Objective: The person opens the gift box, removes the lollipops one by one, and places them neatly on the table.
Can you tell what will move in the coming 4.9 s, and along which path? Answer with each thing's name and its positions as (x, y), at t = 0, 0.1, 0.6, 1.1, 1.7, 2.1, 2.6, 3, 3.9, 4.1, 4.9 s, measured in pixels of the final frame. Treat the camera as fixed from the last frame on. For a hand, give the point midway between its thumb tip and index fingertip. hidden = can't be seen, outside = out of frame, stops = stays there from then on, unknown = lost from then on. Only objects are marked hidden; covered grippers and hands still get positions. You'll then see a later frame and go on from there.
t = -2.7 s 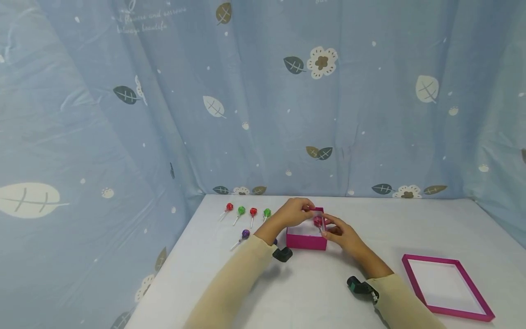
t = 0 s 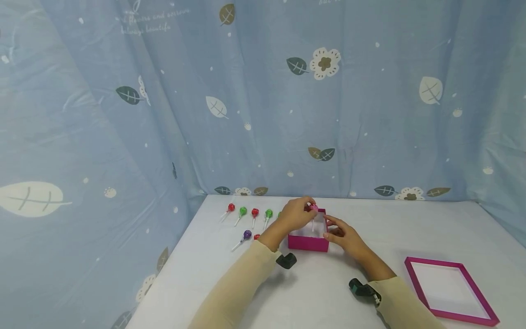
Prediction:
pink lollipop: (313, 209) (312, 209) (299, 210) (281, 211) (256, 215) (247, 219) (239, 226) (232, 230) (230, 231) stops
left hand: (315, 210) (313, 209) (301, 209) (283, 210) (257, 214) (246, 219) (238, 227) (232, 231) (228, 233) (228, 231) (256, 217)

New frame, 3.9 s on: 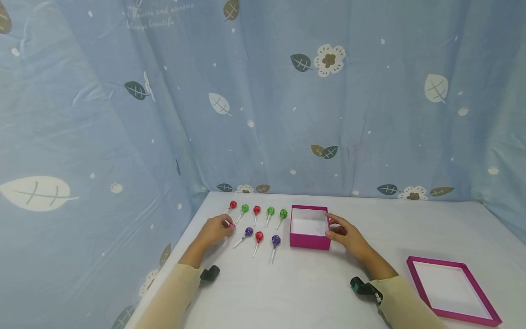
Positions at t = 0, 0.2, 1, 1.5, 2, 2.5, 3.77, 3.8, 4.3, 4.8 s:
pink lollipop: hidden hidden hidden hidden hidden hidden (306, 226) (305, 226) (314, 225) (313, 218)
left hand: (230, 229) (230, 227) (258, 214) (290, 214) (313, 227) (320, 237) (320, 229) (320, 228) (316, 228) (314, 223)

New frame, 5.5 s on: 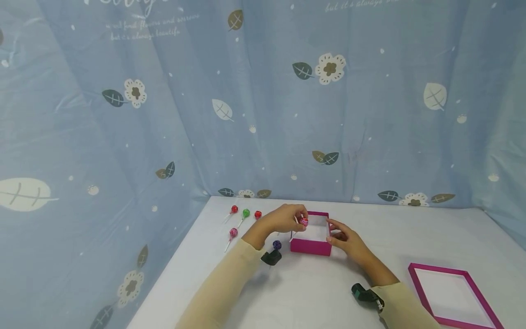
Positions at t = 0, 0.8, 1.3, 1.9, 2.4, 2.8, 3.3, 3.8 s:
pink lollipop: (303, 223) (282, 224) (264, 225) (239, 224) (223, 226) (219, 228) stops
left hand: (306, 228) (284, 227) (265, 228) (240, 226) (224, 227) (218, 229) stops

